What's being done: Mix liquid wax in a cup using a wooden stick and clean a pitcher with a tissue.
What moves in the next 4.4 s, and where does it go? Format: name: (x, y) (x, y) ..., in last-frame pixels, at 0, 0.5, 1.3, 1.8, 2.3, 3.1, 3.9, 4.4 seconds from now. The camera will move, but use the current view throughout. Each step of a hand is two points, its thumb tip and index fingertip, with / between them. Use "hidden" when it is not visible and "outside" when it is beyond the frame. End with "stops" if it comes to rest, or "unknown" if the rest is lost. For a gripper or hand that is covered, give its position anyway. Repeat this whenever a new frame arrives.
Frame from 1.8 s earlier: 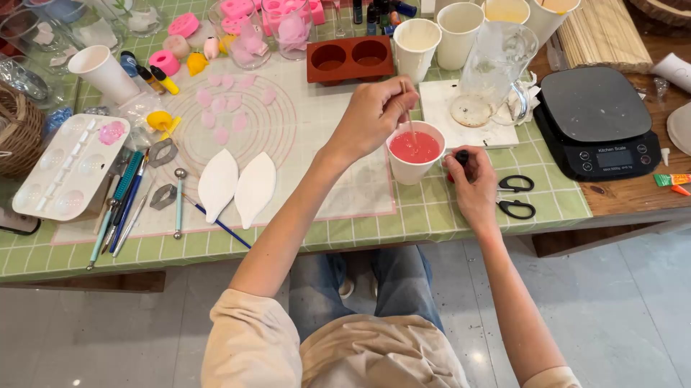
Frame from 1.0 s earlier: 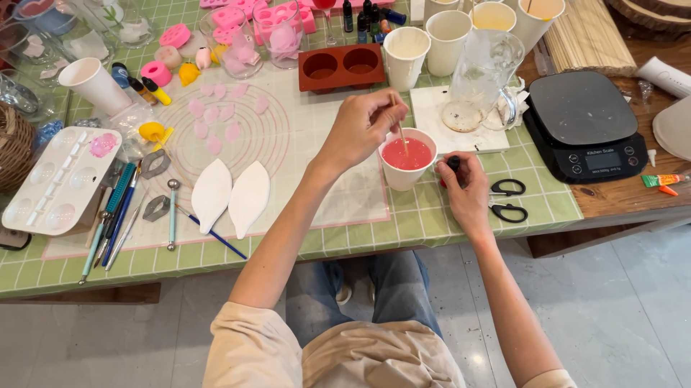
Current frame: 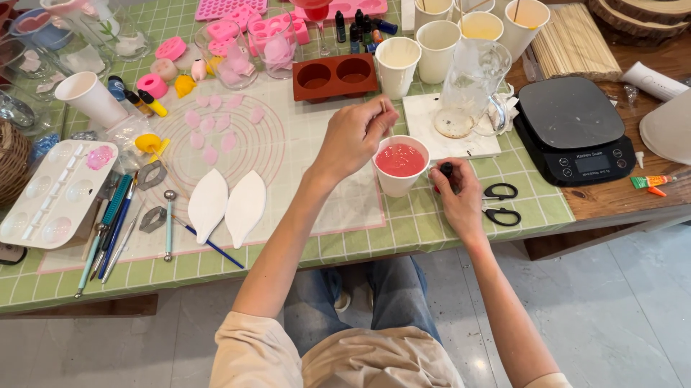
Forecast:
wooden stirring stick: (389, 128) (382, 138) (383, 127) (378, 137) (379, 138) (396, 135) (400, 141) (408, 141)
left hand: (392, 116)/(387, 122) (391, 114)/(381, 125) (382, 112)/(382, 122) (383, 115)/(378, 128) (387, 118)/(380, 130) (402, 124)/(400, 128) (411, 128)/(403, 137) (420, 125)/(412, 133)

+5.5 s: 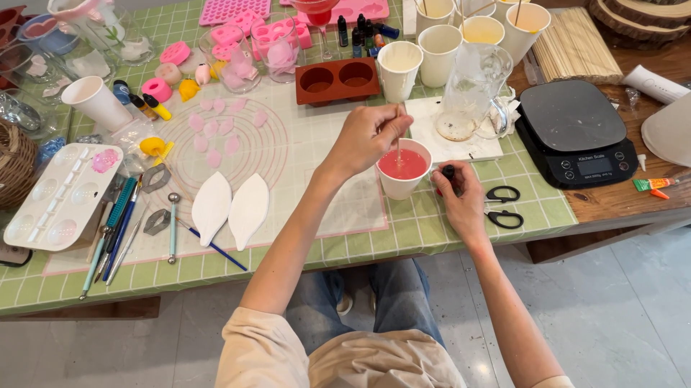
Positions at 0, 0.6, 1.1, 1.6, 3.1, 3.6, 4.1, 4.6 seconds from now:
wooden stirring stick: (398, 138) (379, 142) (388, 142) (404, 140) (394, 138) stops
left hand: (408, 120)/(402, 133) (384, 121)/(379, 134) (395, 124)/(388, 137) (411, 125)/(406, 134) (404, 118)/(397, 132) (399, 119)/(392, 132) stops

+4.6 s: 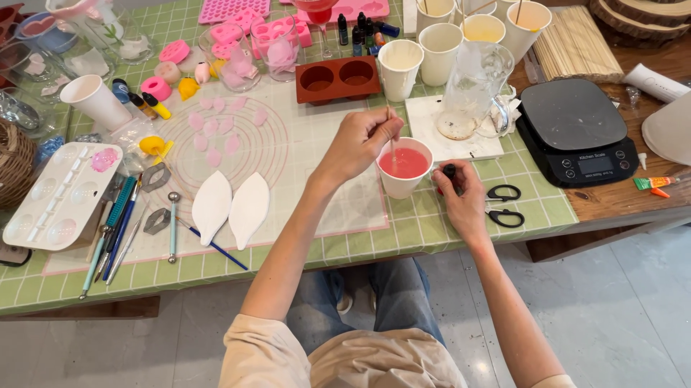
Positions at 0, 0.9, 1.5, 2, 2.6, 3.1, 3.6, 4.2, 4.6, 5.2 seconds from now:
wooden stirring stick: (392, 140) (390, 142) (391, 130) (391, 131) (394, 140) (406, 137) (398, 133) (398, 136) (398, 131) (380, 150)
left hand: (399, 122)/(393, 135) (397, 120)/(392, 137) (391, 110)/(389, 123) (390, 113)/(389, 126) (403, 122)/(398, 136) (415, 120)/(409, 134) (404, 108)/(398, 124) (410, 113)/(402, 124) (404, 107)/(397, 117) (381, 130)/(379, 142)

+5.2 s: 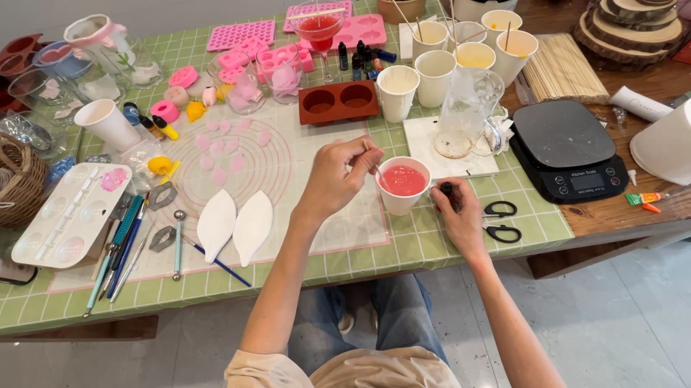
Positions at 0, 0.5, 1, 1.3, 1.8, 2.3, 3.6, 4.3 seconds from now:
wooden stirring stick: (378, 169) (375, 164) (372, 158) stops
small red dye bottle with black cap: (445, 193) (448, 192) (514, 173) (514, 176) (517, 174) stops
clear glass pitcher: (469, 113) (469, 113) (469, 113) (469, 113) (455, 107) (472, 71) (488, 109) (506, 105)
left hand: (379, 151)/(377, 162) (371, 145)/(372, 156) (374, 147)/(372, 149) (366, 141)/(363, 135) (324, 113)/(336, 116) (295, 110)/(312, 113) (305, 117)/(321, 122) (306, 117)/(323, 122)
right hand: (435, 192)/(439, 184) (441, 188)/(445, 179) (506, 166)/(516, 159) (512, 163)/(536, 149) (469, 133)/(463, 145) (531, 89)/(515, 111) (510, 159)/(500, 158) (524, 157)/(515, 167)

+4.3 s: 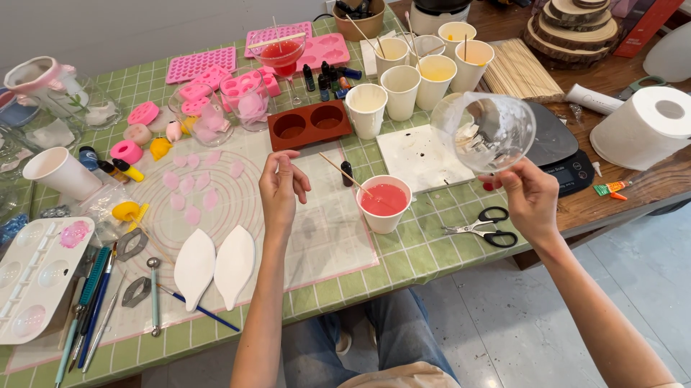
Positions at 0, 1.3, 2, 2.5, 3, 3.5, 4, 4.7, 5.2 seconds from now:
clear glass pitcher: (484, 134) (612, 20) (589, 27) (604, 32) (616, 49) (600, 76) (583, 95) (582, 99) (580, 107)
crumpled white tissue: (468, 139) (482, 141) (524, 81) (518, 91) (504, 103) (503, 135) (515, 171) (503, 168) (516, 178)
left hand: (283, 155)/(300, 157) (482, 156)/(479, 135) (517, 92)/(511, 69) (517, 92)/(514, 81) (500, 109)/(496, 97) (493, 132)/(496, 124) (506, 165)/(503, 158) (497, 164)/(499, 158) (506, 173)/(510, 162)
right hand: (502, 172)/(496, 182) outside outside outside outside/(688, 101) (667, 90)/(644, 135) (639, 114)/(615, 152) (634, 124)/(602, 156) (635, 130)/(607, 164)

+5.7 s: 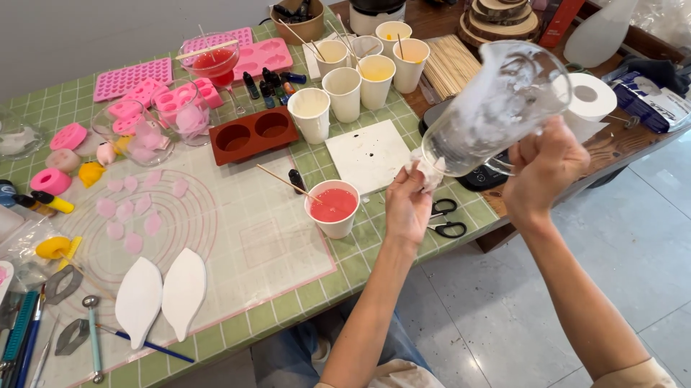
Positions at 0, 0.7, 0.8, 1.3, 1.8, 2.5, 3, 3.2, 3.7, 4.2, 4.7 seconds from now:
clear glass pitcher: (494, 108) (523, 101) (518, 104) (511, 113) (503, 115) (511, 116) (510, 122) (508, 118) (513, 120) (498, 126) (496, 120)
crumpled white tissue: (425, 168) (452, 174) (447, 162) (447, 164) (462, 174) (476, 189) (476, 187) (475, 194) (472, 198) (481, 205) (396, 192)
left hand: (419, 167)/(423, 158) (451, 169)/(446, 155) (443, 164)/(441, 156) (448, 166)/(449, 152) (460, 175)/(460, 164) (471, 185)/(479, 174) (470, 182)/(478, 171) (467, 192)/(478, 181) (465, 196)/(475, 181) (471, 205)/(485, 189) (400, 218)/(404, 190)
right hand: (555, 119)/(544, 160) (590, 103)/(590, 150) (585, 107)/(587, 152) (575, 112)/(577, 155) (566, 114)/(565, 157) (577, 119)/(573, 159) (570, 129)/(571, 166) (573, 123)/(570, 161) (575, 123)/(572, 160) (559, 127)/(554, 162) (554, 118)/(547, 155)

